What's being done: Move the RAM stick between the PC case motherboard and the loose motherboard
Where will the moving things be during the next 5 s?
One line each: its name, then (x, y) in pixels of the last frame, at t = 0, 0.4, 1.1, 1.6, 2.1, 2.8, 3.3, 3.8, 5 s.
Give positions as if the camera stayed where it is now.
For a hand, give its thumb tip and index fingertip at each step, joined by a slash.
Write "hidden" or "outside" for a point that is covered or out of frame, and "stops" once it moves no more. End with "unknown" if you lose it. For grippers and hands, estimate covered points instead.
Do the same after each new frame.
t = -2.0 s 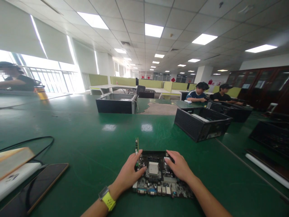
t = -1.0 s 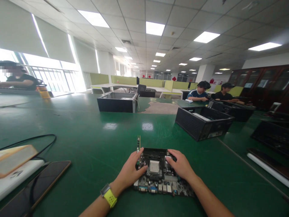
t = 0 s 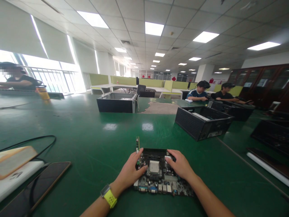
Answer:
green RAM stick: (138, 149) (137, 150) (157, 155) (187, 152) (188, 150) (187, 151) (194, 141) hidden (191, 150)
loose black motherboard: (161, 174) (161, 174) (164, 173) (163, 171) (162, 170) (120, 137) (98, 133) hidden (94, 133)
open black PC case with teal fan: (203, 123) (203, 123) (203, 123) (203, 123) (203, 123) (203, 123) (203, 123) (202, 121) (200, 141)
left hand: (144, 166)/(143, 149) (144, 166)/(143, 148) (153, 176)/(162, 164) (160, 187)/(168, 175) (178, 204)/(176, 191) (127, 144)/(129, 139) (102, 138)/(103, 134) unknown
right hand: (168, 158)/(167, 150) (168, 158)/(167, 150) (175, 152)/(170, 156) (189, 147)/(182, 148) (184, 147)/(183, 155) (182, 149)/(181, 156) (189, 139)/(190, 135) (198, 123)/(200, 121) (186, 152)/(181, 156)

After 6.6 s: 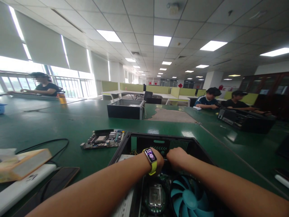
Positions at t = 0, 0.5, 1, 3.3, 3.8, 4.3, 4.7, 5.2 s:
green RAM stick: hidden hidden hidden (181, 137) (180, 146) (178, 156) (176, 165) (175, 165)
loose black motherboard: (105, 140) (105, 140) (105, 140) (106, 140) (130, 154) (164, 186) (164, 188) (164, 189)
open black PC case with teal fan: (165, 182) (165, 182) (165, 182) (198, 131) (204, 129) stops
right hand: (175, 169)/(171, 163) (174, 165)/(172, 160) (174, 166)/(172, 160) (183, 137)/(176, 131) (189, 141)/(186, 136) (176, 165)/(172, 161) (175, 166)/(173, 165) (175, 167)/(172, 161)

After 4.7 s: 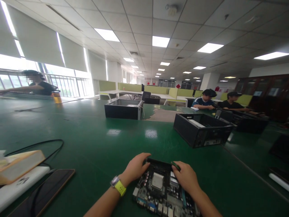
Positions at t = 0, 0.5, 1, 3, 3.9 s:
loose black motherboard: (163, 189) (163, 191) (164, 191) (99, 145) (95, 141)
left hand: (148, 164)/(151, 156) (147, 162)/(149, 162) (147, 161)/(150, 161) (109, 151)/(110, 149) (114, 143)/(114, 140)
right hand: (174, 166)/(172, 165) (174, 167)/(171, 161) (174, 167)/(170, 163) (195, 130)/(198, 126) (191, 131)/(194, 129)

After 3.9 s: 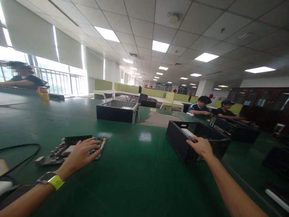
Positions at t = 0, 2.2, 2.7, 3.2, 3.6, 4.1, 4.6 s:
green RAM stick: hidden hidden hidden hidden hidden (158, 155) (131, 204)
open black PC case with teal fan: (197, 140) (162, 194) stops
left hand: (101, 152)/(101, 148) (143, 189)/(146, 180) (143, 192)/(145, 180) (145, 191)/(147, 179) (143, 192)/(147, 180) (116, 134)/(115, 132) (82, 156)/(82, 152)
right hand: (188, 140)/(191, 137) (171, 172)/(171, 164) (175, 169)/(172, 165) (174, 171)/(172, 165) (173, 172)/(173, 165) (152, 155)/(159, 161) outside

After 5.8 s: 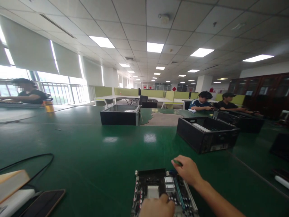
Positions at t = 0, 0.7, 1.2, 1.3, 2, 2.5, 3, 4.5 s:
green RAM stick: (178, 163) (152, 172) (175, 151) (179, 148) (199, 129) (196, 137) (169, 165) hidden
loose black motherboard: (161, 195) (162, 202) (161, 199) (161, 199) (87, 156) stops
open black PC case with teal fan: (207, 134) (207, 134) (207, 134) (207, 134) (206, 133) (205, 141) (175, 202) hidden
left hand: (171, 211)/(172, 205) (138, 176)/(141, 175) outside/(184, 212) outside/(185, 212) (98, 160)/(100, 154) (130, 157)/(132, 147) (161, 143)/(161, 142) (103, 158)/(100, 152)
right hand: (175, 160)/(174, 163) (166, 175)/(163, 165) (167, 171)/(165, 165) (170, 164)/(169, 161) (195, 128)/(201, 127) (189, 136)/(195, 136) (166, 176)/(174, 174) unknown

